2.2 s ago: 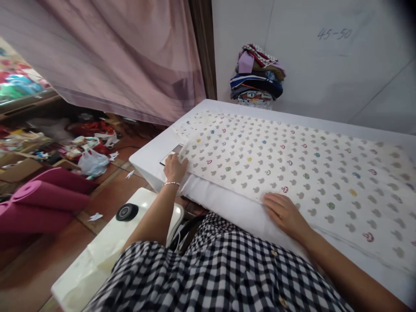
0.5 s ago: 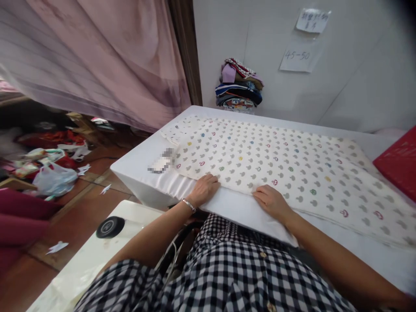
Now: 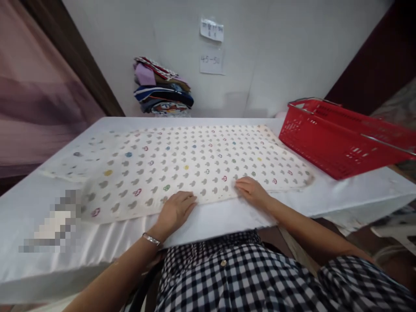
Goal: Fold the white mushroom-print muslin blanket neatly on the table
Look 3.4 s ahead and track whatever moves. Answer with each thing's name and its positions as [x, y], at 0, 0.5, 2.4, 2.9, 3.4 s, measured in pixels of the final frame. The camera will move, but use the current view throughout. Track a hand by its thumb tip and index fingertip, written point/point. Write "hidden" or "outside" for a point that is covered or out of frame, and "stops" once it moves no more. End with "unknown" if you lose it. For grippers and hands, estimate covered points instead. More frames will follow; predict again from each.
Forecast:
left hand: [195, 204]/[197, 199] [202, 190]/[200, 176] [183, 181]/[181, 169] unknown
right hand: [239, 189]/[232, 187] [255, 181]/[255, 171] unknown

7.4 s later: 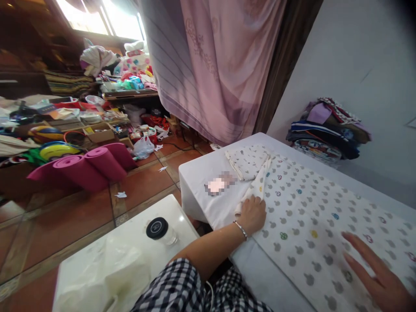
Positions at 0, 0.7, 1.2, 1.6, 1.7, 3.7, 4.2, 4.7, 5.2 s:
white mushroom-print muslin blanket: [338, 230] [326, 218] [325, 209] stops

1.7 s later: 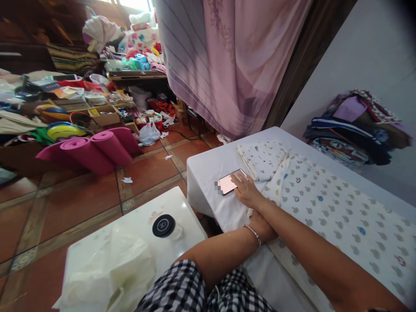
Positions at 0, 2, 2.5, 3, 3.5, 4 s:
right hand: [237, 189]/[230, 175] [241, 191]/[233, 173] [237, 199]/[226, 181] [228, 216]/[211, 206] [225, 208]/[218, 206] [224, 207]/[220, 209]

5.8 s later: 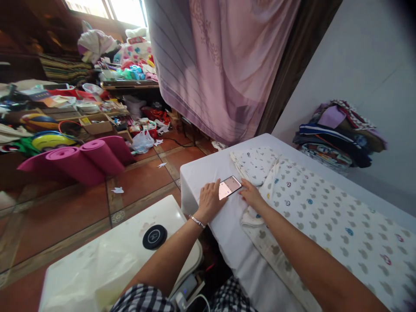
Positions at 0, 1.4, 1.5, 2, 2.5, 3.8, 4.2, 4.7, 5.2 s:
smartphone: [228, 186] [249, 187] [250, 187] [247, 188] [241, 182] [240, 183] [237, 182] [233, 183] [217, 178]
left hand: [225, 198]/[220, 180] [245, 190]/[231, 177] [237, 184]/[238, 183] [234, 185]/[253, 193] [228, 182]/[247, 186] [228, 183]/[245, 184] [226, 182]/[244, 185] [223, 179]/[236, 183] [214, 171]/[215, 176]
right hand: [240, 192]/[239, 178] [266, 172]/[252, 172] [264, 171]/[252, 172] [259, 169]/[252, 171] [259, 196]/[257, 183] [248, 200]/[245, 187] [251, 216]/[245, 203] [257, 211]/[252, 199] [267, 220]/[261, 210]

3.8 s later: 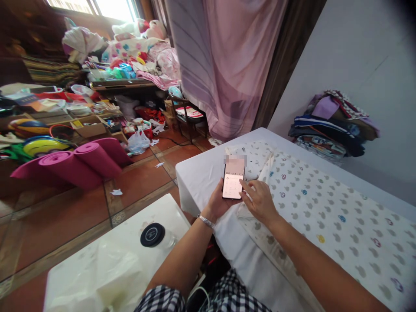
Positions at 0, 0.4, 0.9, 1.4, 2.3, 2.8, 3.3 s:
white mushroom-print muslin blanket: [341, 218] [341, 218] [341, 218] [341, 218] [341, 218] [341, 218] [382, 259]
smartphone: [234, 178] [232, 177] [228, 178] [212, 174] [213, 174] [217, 174] [212, 174]
left hand: [223, 178]/[239, 179] [221, 178]/[238, 179] [218, 175]/[231, 178] [209, 168]/[210, 172] [207, 166]/[206, 171] [214, 169]/[215, 171] [250, 212]/[250, 201]
right hand: [243, 194]/[240, 182] [245, 209]/[239, 197] [252, 204]/[246, 193] [262, 213]/[256, 203] [293, 238]/[286, 228] unknown

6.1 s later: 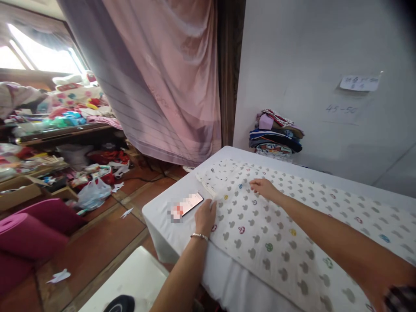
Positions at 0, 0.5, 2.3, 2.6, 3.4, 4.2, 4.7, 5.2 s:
white mushroom-print muslin blanket: [315, 225] [300, 207] [292, 202] [292, 201] [285, 195] [330, 246] [365, 265] [397, 269]
left hand: [214, 203]/[213, 204] [216, 203]/[216, 207] [217, 206]/[219, 207] [217, 207]/[219, 208] [222, 210]/[224, 213] [239, 218]/[236, 225] outside unknown
right hand: [252, 185]/[249, 186] [231, 171]/[235, 171] [239, 161]/[240, 159] [241, 159]/[244, 163] unknown

